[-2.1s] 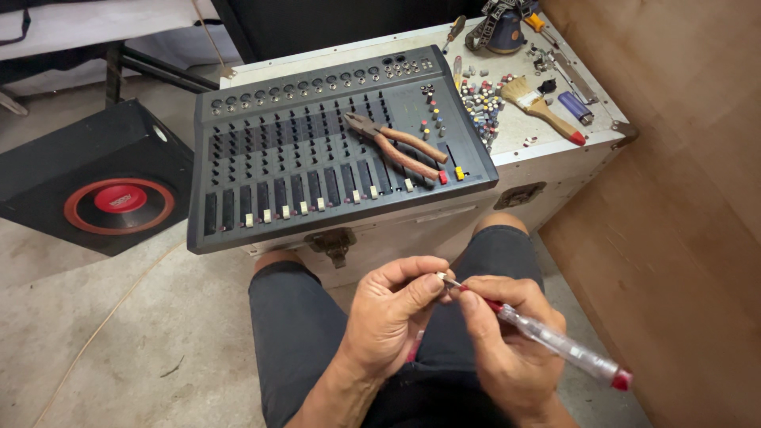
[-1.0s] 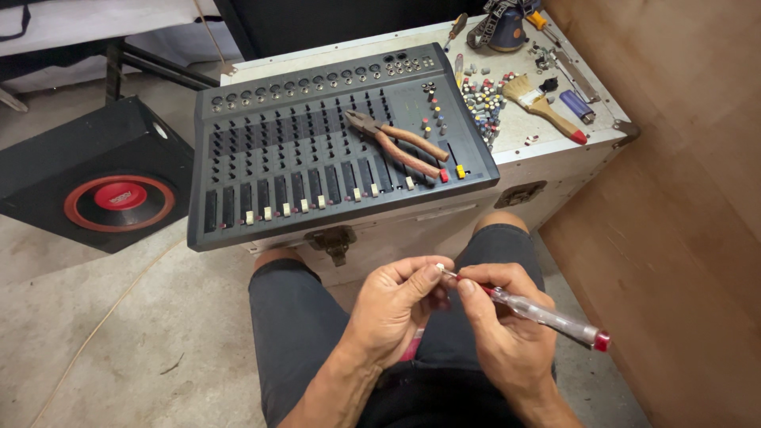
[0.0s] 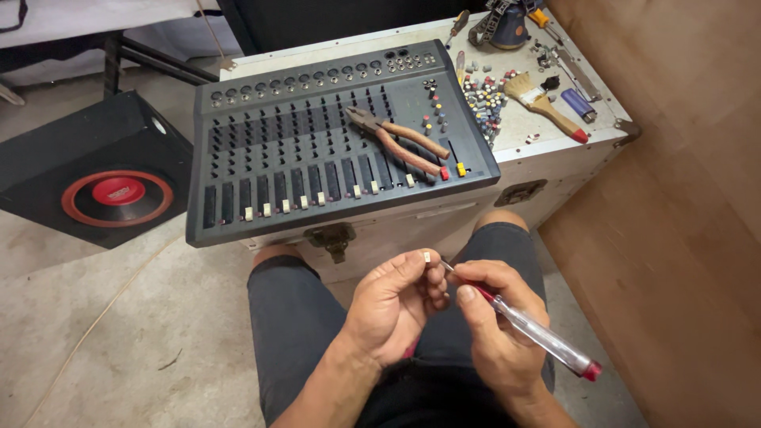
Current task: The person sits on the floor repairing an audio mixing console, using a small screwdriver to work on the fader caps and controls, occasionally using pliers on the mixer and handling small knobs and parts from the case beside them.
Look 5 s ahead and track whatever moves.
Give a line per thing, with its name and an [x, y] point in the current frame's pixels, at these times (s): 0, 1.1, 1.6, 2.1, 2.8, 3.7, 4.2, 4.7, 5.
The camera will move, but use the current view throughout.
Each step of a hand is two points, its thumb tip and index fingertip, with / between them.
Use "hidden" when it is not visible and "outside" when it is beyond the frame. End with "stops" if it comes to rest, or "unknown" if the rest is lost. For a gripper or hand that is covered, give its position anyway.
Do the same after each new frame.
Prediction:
clear screwdriver with red ends: [524, 322] [531, 331] [531, 328] [531, 317] [536, 307] [519, 317] [509, 295] [513, 312] [505, 310]
small white button cap: [427, 257] [439, 269] [440, 268] [439, 267] [442, 267] [434, 267] [427, 263] [395, 247] [410, 253]
left hand: [415, 255]/[433, 263] [426, 263]/[445, 273] [428, 263]/[447, 272] [429, 267]/[447, 267] [434, 270]/[450, 266] [425, 264]/[443, 263] [419, 259]/[432, 263] [381, 244]/[399, 248] [398, 253]/[416, 242]

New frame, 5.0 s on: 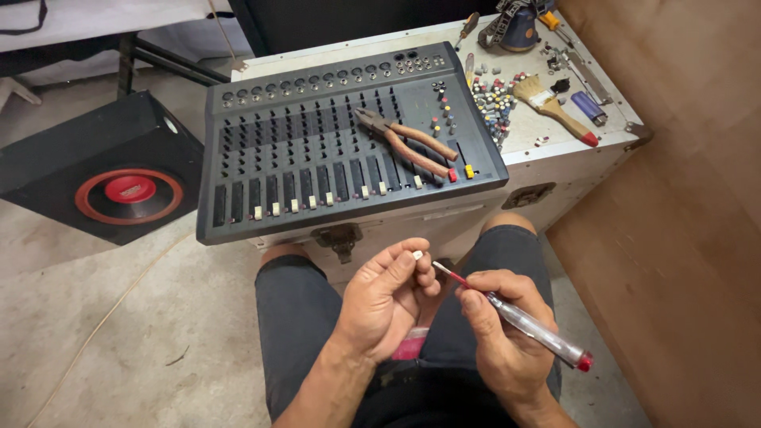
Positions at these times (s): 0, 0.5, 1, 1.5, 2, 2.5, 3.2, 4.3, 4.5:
clear screwdriver with red ends: [512, 314] [508, 323] [498, 328] [507, 311] [501, 307] [510, 313] [499, 318] [507, 307] [503, 300]
left hand: [405, 254]/[423, 244] [415, 263]/[429, 247] [415, 264]/[429, 250] [417, 265]/[429, 252] [421, 267]/[431, 253] [408, 257]/[423, 248] [410, 252]/[431, 258] [423, 265]/[438, 265] [422, 258]/[436, 263]
right hand: [469, 296]/[475, 283] [464, 304]/[469, 289] [455, 299]/[463, 288] [462, 298]/[466, 281] [462, 292]/[462, 278] [471, 294]/[474, 278] [458, 297]/[460, 282] [467, 293]/[463, 278] [463, 288]/[460, 275]

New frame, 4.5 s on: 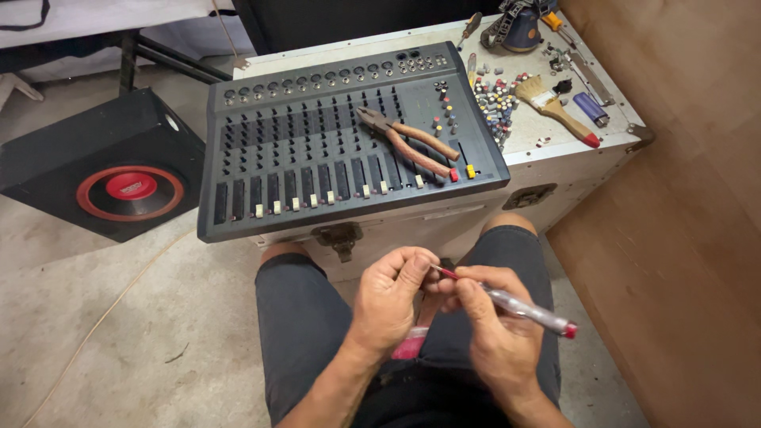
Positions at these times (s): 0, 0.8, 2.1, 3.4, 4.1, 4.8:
clear screwdriver with red ends: [504, 300] [563, 266] [574, 203] [423, 224] [409, 232] [417, 211]
left hand: [423, 257]/[437, 263] [467, 212]/[472, 208] [518, 153]/[520, 153] [413, 180]/[433, 187] [412, 205]/[421, 217] [424, 204]/[436, 204]
right hand: [465, 288]/[461, 274] [530, 239]/[535, 230] [567, 188]/[564, 189] [439, 226]/[422, 198] [435, 153]/[430, 131] [439, 119]/[432, 118]

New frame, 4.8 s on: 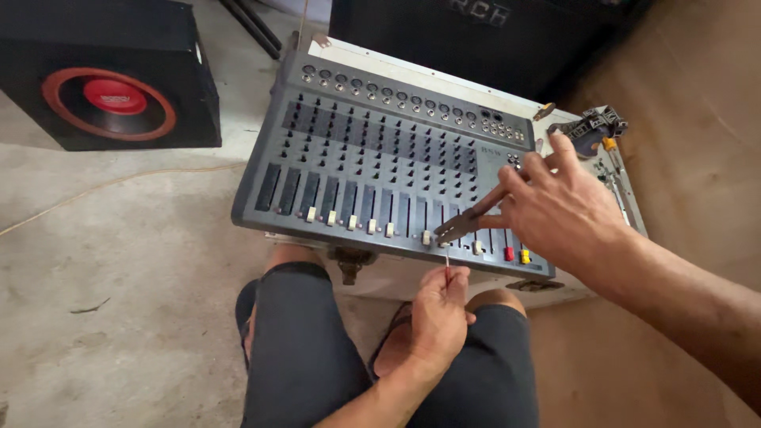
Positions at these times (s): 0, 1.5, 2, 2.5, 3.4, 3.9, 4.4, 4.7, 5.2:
clear screwdriver with red ends: [448, 276] [451, 279] [427, 247] [401, 198] [406, 195] [400, 203] [405, 201] [406, 202] [452, 235]
pliers with orange handles: [489, 212] [473, 208] [500, 186] [509, 221] [490, 218] [478, 221] [480, 222] [480, 223] [511, 236]
left hand: [461, 274]/[468, 276] [459, 276]/[462, 280] [443, 237]/[448, 247] [425, 201]/[426, 197] [430, 201]/[434, 199] [407, 207]/[411, 204] [410, 206]/[415, 203] [411, 202]/[415, 200] [438, 218]/[445, 213]
right hand: [533, 214]/[519, 206] [499, 213]/[498, 199] [553, 200]/[506, 189] [551, 247]/[533, 231] [509, 237]/[487, 220] [512, 244]/[491, 223] [518, 243]/[495, 226] [514, 244]/[495, 226] [458, 227]/[451, 204]

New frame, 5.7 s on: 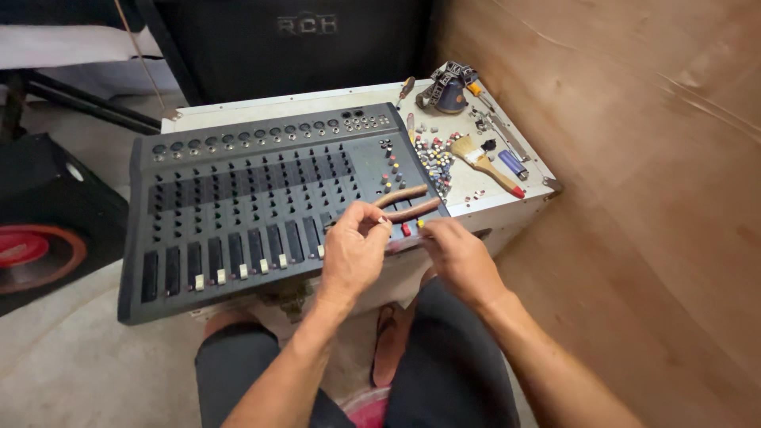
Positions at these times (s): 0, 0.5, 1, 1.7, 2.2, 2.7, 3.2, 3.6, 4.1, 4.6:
clear screwdriver with red ends: [407, 244] [499, 295] [511, 316] [511, 317] [515, 320] [515, 322] [511, 319] [506, 324] [493, 333] [496, 334]
small white button cap: [382, 220] [431, 282] [435, 293] [443, 297] [439, 295] [435, 294] [433, 297] [427, 289] stops
left hand: [385, 224]/[383, 224] [424, 278]/[433, 277] [433, 297]/[447, 296] [445, 307]/[446, 297] [434, 298]/[447, 295] [425, 295]/[442, 295] [426, 300]/[436, 291] [417, 289]/[428, 287] [418, 290]/[428, 295] [415, 297]/[424, 300]
right hand: [424, 243]/[423, 232] [469, 289]/[478, 281] [478, 308]/[485, 299] [477, 308]/[484, 298] [481, 310]/[486, 300] [482, 312]/[491, 302] [476, 309]/[484, 300] [469, 314]/[480, 305] [457, 318]/[469, 312] [457, 318]/[470, 313]

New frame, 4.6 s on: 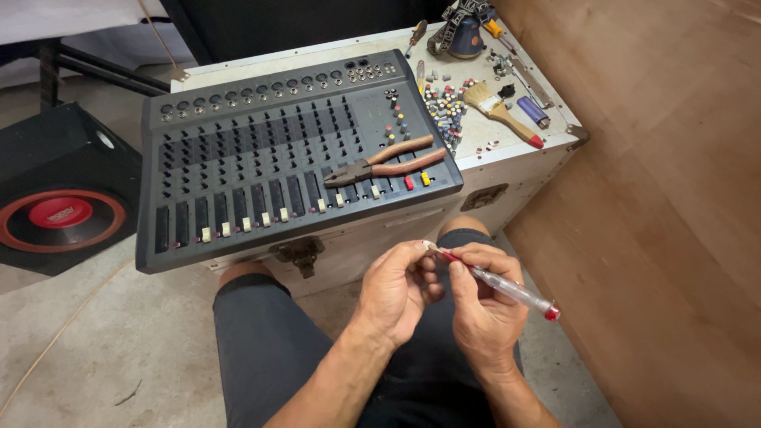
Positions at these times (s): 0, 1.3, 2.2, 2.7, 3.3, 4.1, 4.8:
clear screwdriver with red ends: [495, 281] [501, 267] [494, 282] [514, 284] [506, 283] [522, 266] [510, 281]
left hand: [415, 246]/[425, 249] [413, 238]/[426, 249] [421, 243]/[440, 242] [425, 245]/[442, 242] [423, 245]/[439, 245] [419, 244]/[436, 251] [416, 239]/[432, 256]
right hand: [455, 265]/[468, 260] [468, 258]/[473, 251] [452, 267]/[455, 254] [473, 268]/[478, 258] [465, 267]/[469, 258] [491, 258]/[488, 249] [467, 269]/[473, 258]

